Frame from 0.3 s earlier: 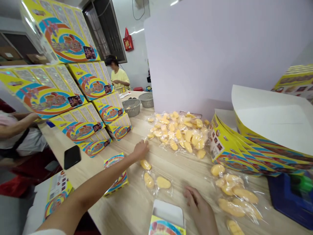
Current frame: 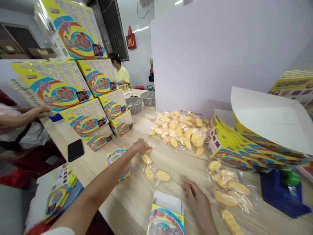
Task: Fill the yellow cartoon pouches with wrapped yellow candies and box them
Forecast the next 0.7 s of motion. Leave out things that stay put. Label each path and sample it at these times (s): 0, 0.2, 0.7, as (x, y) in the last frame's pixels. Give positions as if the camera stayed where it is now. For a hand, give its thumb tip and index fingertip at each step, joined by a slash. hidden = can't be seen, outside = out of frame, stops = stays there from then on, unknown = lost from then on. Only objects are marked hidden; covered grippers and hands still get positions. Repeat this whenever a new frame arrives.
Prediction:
wrapped yellow candy: (148, 151) (151, 154) (186, 189)
left hand: (149, 146)/(146, 144) (160, 144)/(158, 145) (198, 196)/(214, 190)

